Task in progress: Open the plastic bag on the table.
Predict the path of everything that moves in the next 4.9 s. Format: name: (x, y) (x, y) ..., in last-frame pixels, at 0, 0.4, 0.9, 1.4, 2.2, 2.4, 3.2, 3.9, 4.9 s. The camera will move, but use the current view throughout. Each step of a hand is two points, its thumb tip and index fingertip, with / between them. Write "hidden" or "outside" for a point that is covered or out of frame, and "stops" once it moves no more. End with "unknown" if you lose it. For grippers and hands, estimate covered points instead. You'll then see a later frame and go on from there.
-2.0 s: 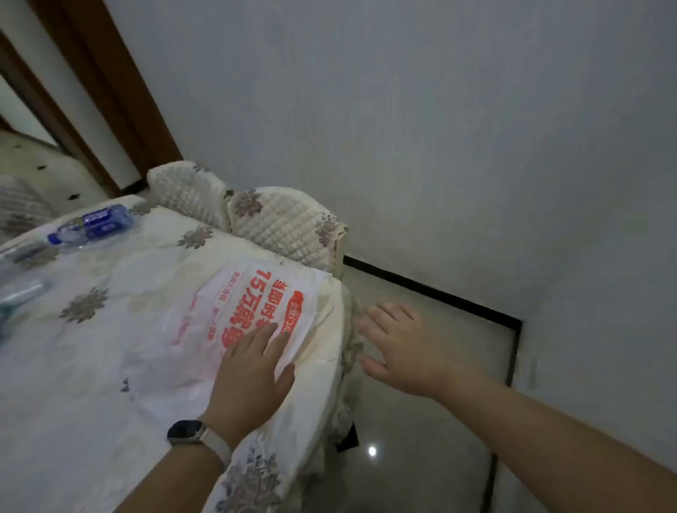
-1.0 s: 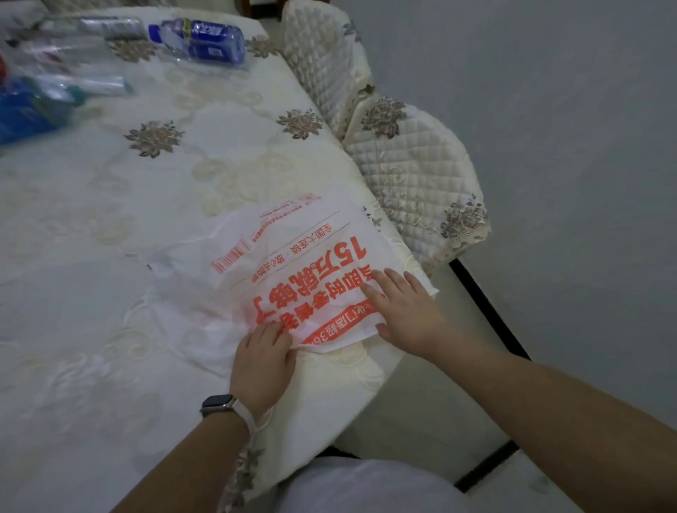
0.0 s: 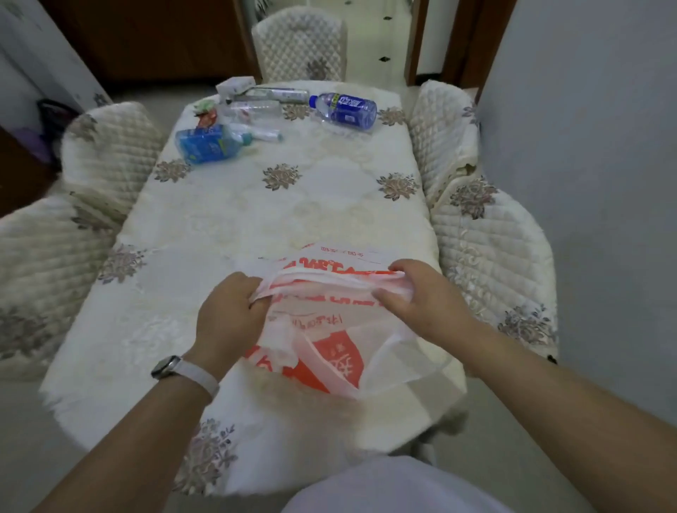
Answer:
white plastic bag with red print: (333, 317) (327, 290) (329, 333) (332, 346) (331, 350) (329, 341) (317, 329) (326, 317) (326, 317)
left hand: (270, 285)/(265, 299) (247, 257)/(245, 269) (256, 282)/(242, 291) (308, 347)/(304, 324) (334, 428)/(319, 416) (286, 372)/(285, 375) (265, 384)/(267, 381) (309, 385)/(311, 355) (667, 418)/(655, 373)
right hand: (377, 289)/(389, 267) (417, 241)/(414, 243) (398, 238)/(405, 234) (379, 308)/(375, 284) (407, 377)/(409, 367) (401, 339)/(407, 342) (396, 348)/(394, 344) (367, 388)/(378, 357) outside

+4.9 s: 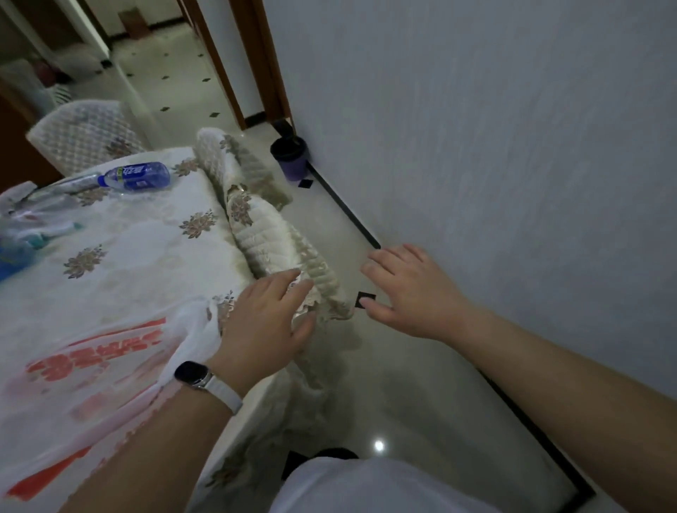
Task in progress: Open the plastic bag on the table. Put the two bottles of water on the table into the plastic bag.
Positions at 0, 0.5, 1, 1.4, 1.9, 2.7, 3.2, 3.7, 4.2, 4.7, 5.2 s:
left hand: (308, 313)/(305, 287) (348, 219)/(344, 200) (333, 141)/(328, 127) (295, 121)/(288, 114) (249, 98)/(238, 95) (191, 79)/(184, 79) (179, 68)/(169, 71) (153, 82)/(141, 86) (116, 118)/(107, 128) (119, 150)/(116, 165) (136, 167)/(127, 185)
right hand: (365, 301)/(370, 271) (396, 205)/(397, 183) (374, 127)/(374, 112) (321, 107)/(316, 97) (270, 86)/(261, 79) (213, 69)/(207, 65) (196, 60)/(189, 61) (165, 67)/(154, 71) (115, 91)/(103, 98) (95, 125)/(80, 132) (59, 176)/(44, 184)

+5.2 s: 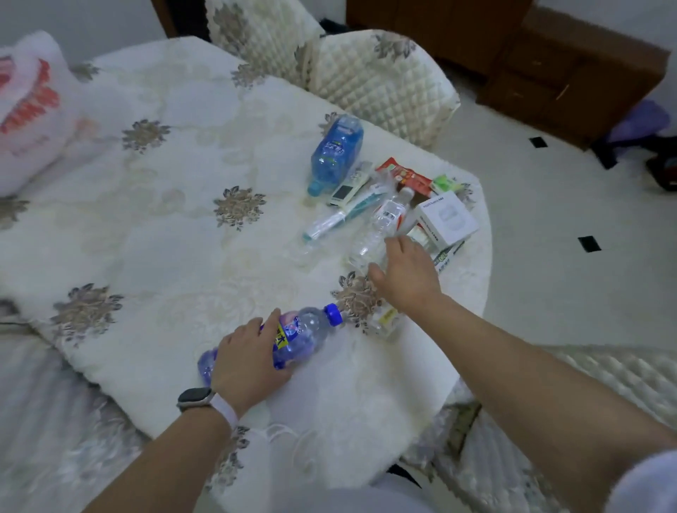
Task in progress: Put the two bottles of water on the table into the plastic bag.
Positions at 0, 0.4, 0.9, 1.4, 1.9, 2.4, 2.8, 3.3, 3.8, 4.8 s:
blue drink bottle with blue cap: (275, 344) (274, 337) (263, 327) (237, 352) (30, 500) outside outside outside outside outside
clear Wahaha water bottle: (381, 227) (376, 227) (366, 228) (356, 244) (216, 338) outside outside outside outside outside
left hand: (288, 375)/(275, 326) (296, 353)/(266, 319) (280, 345)/(261, 315) (263, 354)/(222, 323) (63, 499)/(18, 462) outside outside outside outside outside
right hand: (373, 263)/(389, 243) (365, 223)/(392, 198) (347, 227)/(394, 205) (351, 236)/(369, 233) (178, 352)/(207, 316) outside outside outside outside outside

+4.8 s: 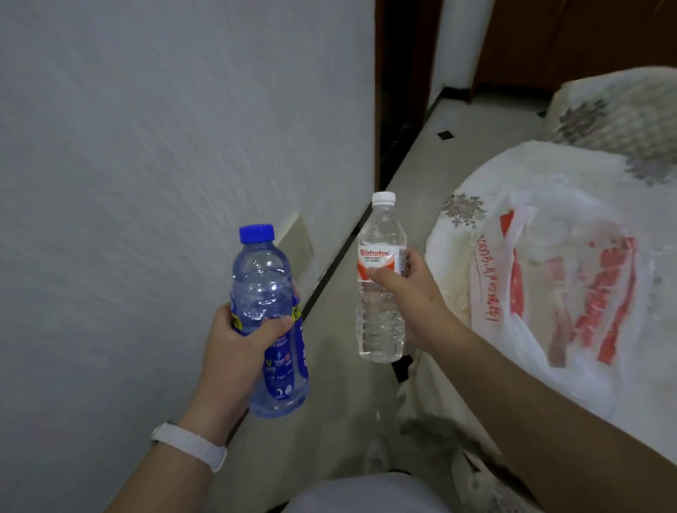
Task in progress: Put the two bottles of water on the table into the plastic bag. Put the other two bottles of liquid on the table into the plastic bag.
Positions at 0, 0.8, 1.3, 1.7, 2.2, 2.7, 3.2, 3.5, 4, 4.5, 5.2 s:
blue drink bottle with blue cap: (268, 320) (397, 196) (548, 195) (617, 238) (630, 313) (624, 376) (607, 395) (610, 384) stops
clear Wahaha water bottle: (381, 277) (493, 235) (643, 286) (632, 280) (593, 277) (554, 301) (539, 307) (533, 306) (534, 304) (534, 304) hidden
left hand: (293, 322)/(268, 302) (398, 191)/(409, 184) (544, 201)/(558, 186) (611, 245)/(634, 220) (607, 308)/(647, 295) (591, 367)/(648, 364) (567, 380)/(639, 386) (564, 369)/(645, 377) (596, 319)/(649, 339) (521, 436)/(578, 473) outside
right hand: (366, 271)/(381, 252) (498, 233)/(531, 236) (650, 286)/outside (613, 286)/(670, 315) (559, 290)/(604, 314) (525, 305)/(564, 334) (515, 307)/(549, 337) (509, 307)/(548, 337) (496, 321)/(534, 362) (442, 471)/outside outside

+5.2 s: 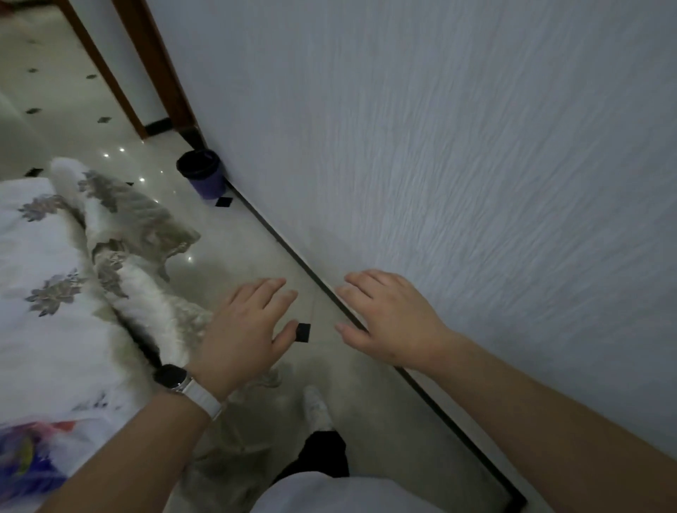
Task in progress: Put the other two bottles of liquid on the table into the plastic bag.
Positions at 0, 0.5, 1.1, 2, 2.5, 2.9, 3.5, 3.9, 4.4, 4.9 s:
left hand: (290, 322)/(287, 299) (232, 208)/(230, 192) (175, 140)/(164, 130) (55, 87)/(43, 83) (6, 91)/outside outside outside outside outside outside
right hand: (340, 323)/(344, 292) (261, 182)/(262, 165) (191, 114)/(189, 105) (71, 67)/(66, 63) (25, 66)/(22, 67) outside outside outside outside outside

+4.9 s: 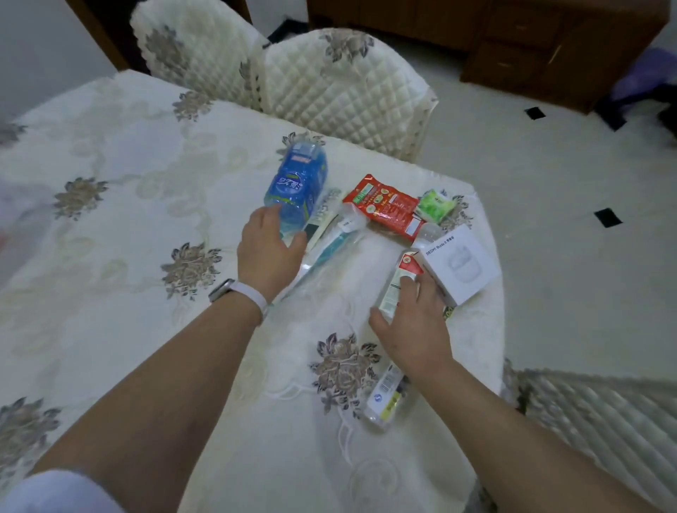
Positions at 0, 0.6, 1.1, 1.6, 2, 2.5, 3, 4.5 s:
blue dish soap bottle: (296, 185) (300, 179) (276, 221) (193, 273) (74, 384) outside hidden outside
clear bottle with green neck label: (404, 280) (380, 258) (378, 263) (337, 270) (262, 348) outside hidden outside
left hand: (299, 234)/(278, 210) (311, 208)/(271, 180) (284, 253)/(250, 232) (216, 331)/(154, 312) (87, 483)/(1, 464) unknown
right hand: (375, 314)/(405, 287) (353, 288)/(391, 246) (352, 278)/(375, 266) (331, 293)/(340, 276) (237, 400)/(259, 356) outside unknown

